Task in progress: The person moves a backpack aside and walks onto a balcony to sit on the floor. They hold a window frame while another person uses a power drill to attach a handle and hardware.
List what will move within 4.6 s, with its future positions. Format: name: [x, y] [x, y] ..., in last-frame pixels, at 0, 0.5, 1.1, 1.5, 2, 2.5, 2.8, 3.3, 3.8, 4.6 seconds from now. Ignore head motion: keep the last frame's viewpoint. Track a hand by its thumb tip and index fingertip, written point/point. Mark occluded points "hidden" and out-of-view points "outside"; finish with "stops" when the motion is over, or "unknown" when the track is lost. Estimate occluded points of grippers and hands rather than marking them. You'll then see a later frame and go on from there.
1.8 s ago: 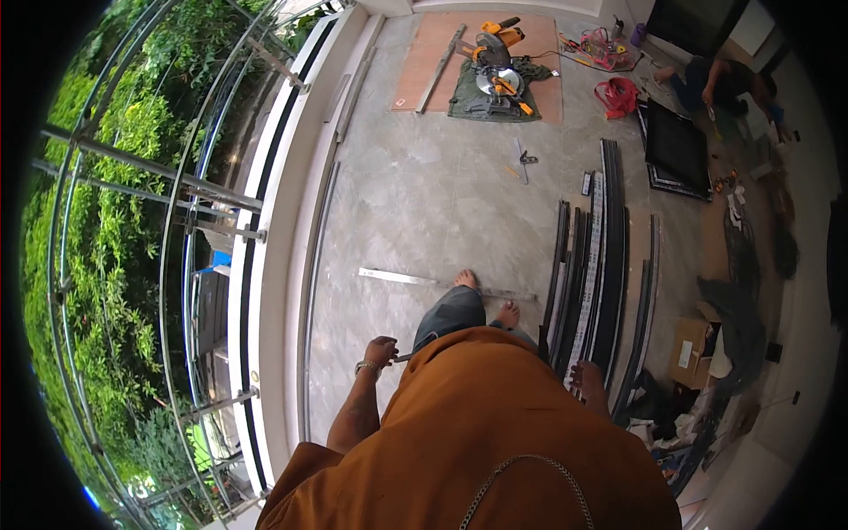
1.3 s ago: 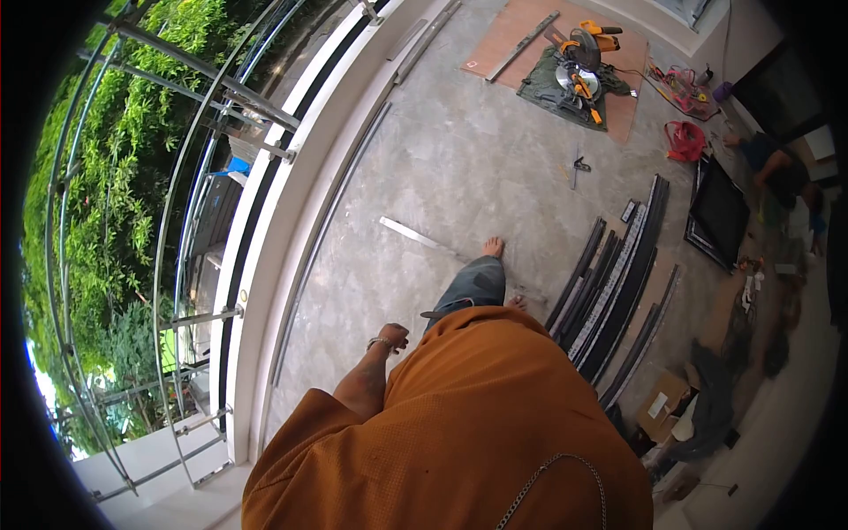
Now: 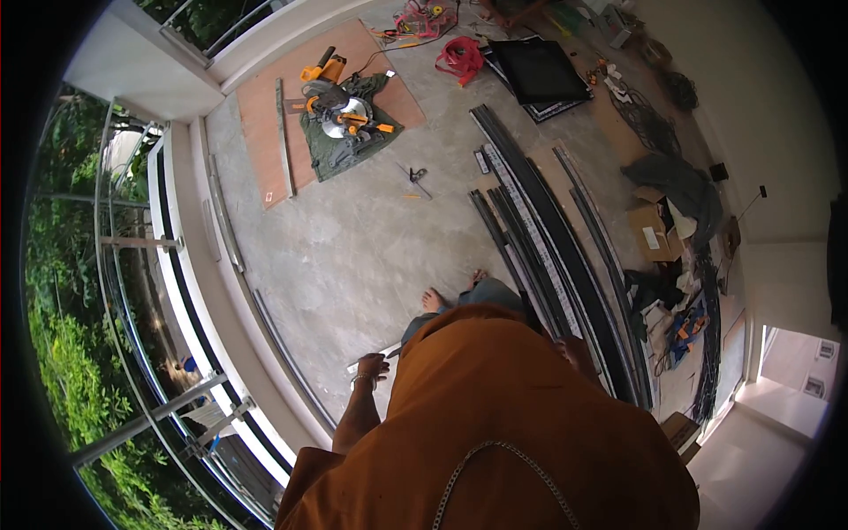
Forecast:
left hand: [380, 356]/[383, 354] [381, 283]/[383, 282] [404, 173]/[403, 183] [419, 75]/[418, 85] [498, 81]/[497, 90] [554, 81]/[553, 87] [601, 63]/[600, 68] [623, 55]/[622, 60] [667, 69]/[663, 73] [660, 77]/[660, 82]
right hand: [560, 337]/[556, 340] [569, 288]/[562, 294] [589, 227]/[582, 235] [580, 211]/[576, 217] [632, 163]/[627, 168] [673, 133]/[670, 139] [684, 134]/[684, 138] [680, 113]/[681, 117] [675, 76]/[676, 77] [677, 75]/[681, 78]

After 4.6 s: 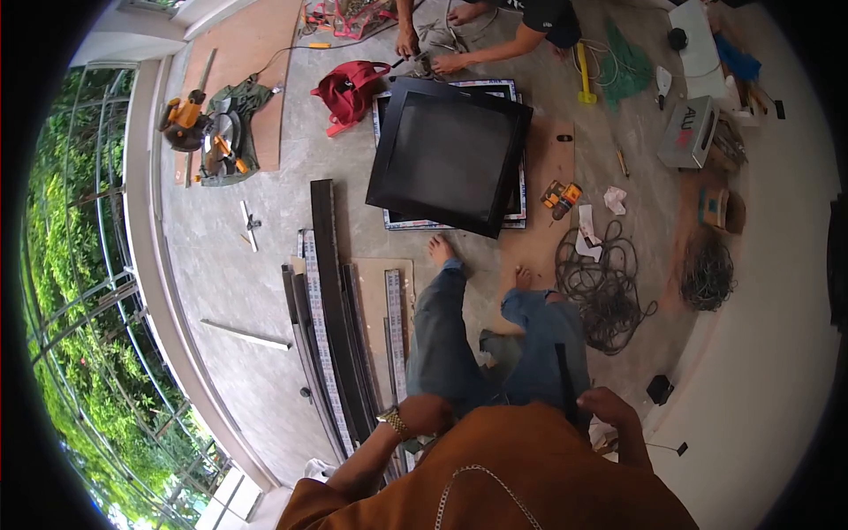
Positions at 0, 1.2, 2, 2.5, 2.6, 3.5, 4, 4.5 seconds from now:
left hand: [453, 411]/[446, 412] [476, 229]/[467, 227] [479, 226]/[470, 224] [485, 226]/[477, 224] stops
right hand: [581, 394]/[586, 402] [563, 194]/[573, 198] [571, 203]/[585, 203] stops

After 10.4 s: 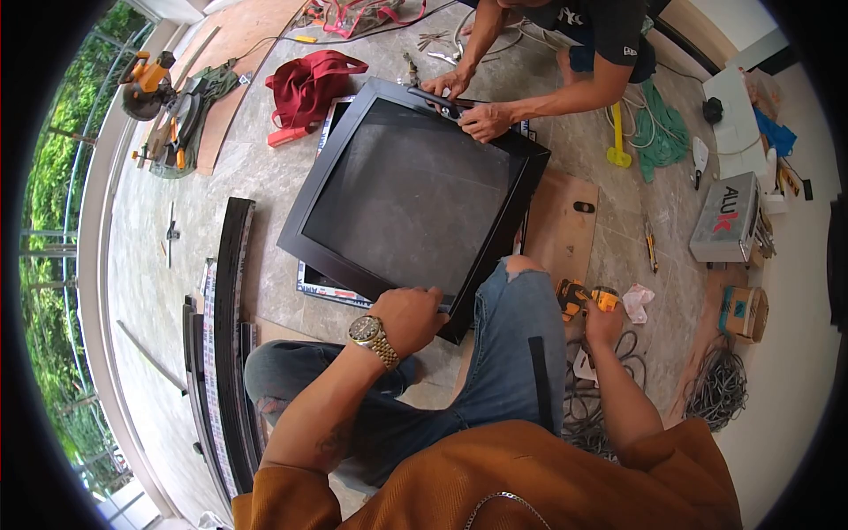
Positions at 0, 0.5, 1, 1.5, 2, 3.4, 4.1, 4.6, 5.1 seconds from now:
orange and black cordless drill: [587, 298] [586, 298] [588, 299] [592, 212] [580, 180] stops
right hand: [592, 303]/[610, 305] [592, 303]/[611, 304] [592, 303]/[611, 304] [600, 209]/[608, 214] [593, 179]/[594, 185] [592, 232]/[590, 229] [586, 225]/[584, 222] [589, 226]/[585, 222] [588, 224]/[579, 218]

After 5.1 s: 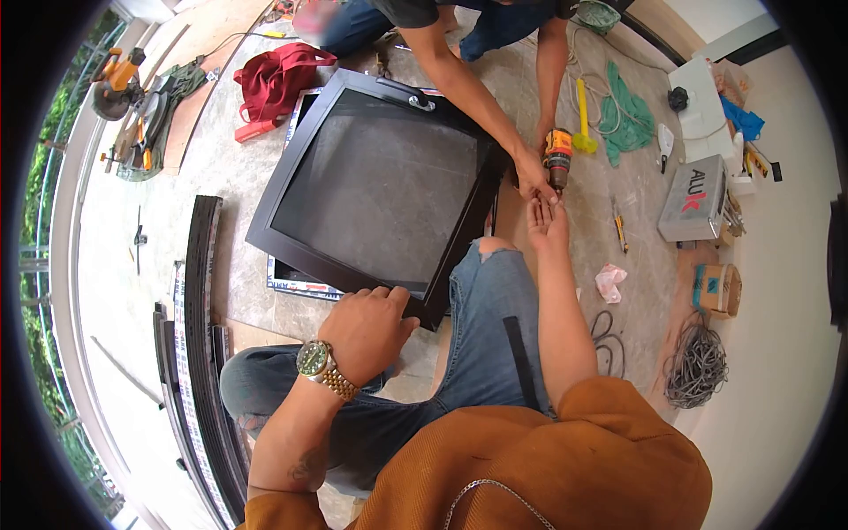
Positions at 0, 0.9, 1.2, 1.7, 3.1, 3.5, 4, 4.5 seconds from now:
left hand: [409, 322]/[398, 302] outside [263, 525]/[276, 499] [438, 353]/[440, 331] [438, 356]/[421, 342] stops
right hand: [559, 204]/[549, 199] [480, 251]/[489, 238] stops

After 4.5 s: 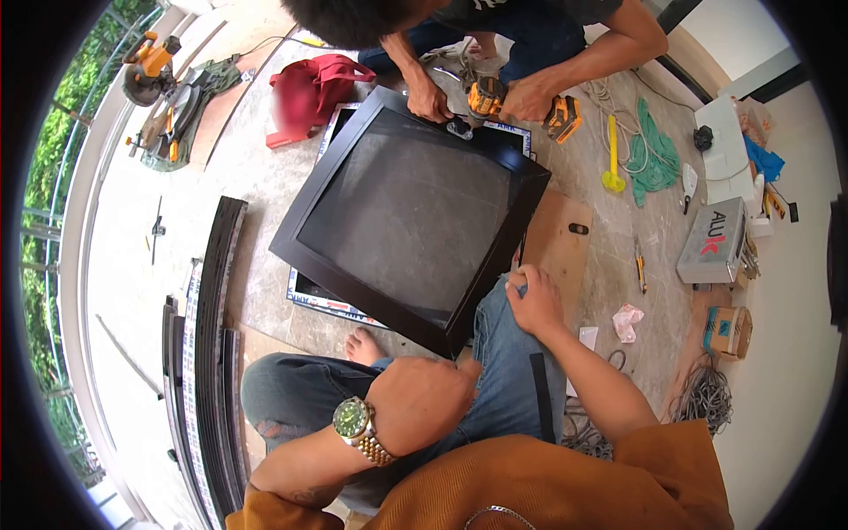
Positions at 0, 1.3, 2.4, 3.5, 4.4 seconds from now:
left hand: [466, 394]/[456, 381] [468, 391]/[456, 381] [468, 388]/[467, 367] [451, 364]/[445, 348] [455, 388]/[450, 367]
right hand: [513, 287]/[523, 274] [513, 285]/[524, 273] [520, 283]/[528, 275] [565, 270]/[566, 270] [529, 289]/[537, 275]

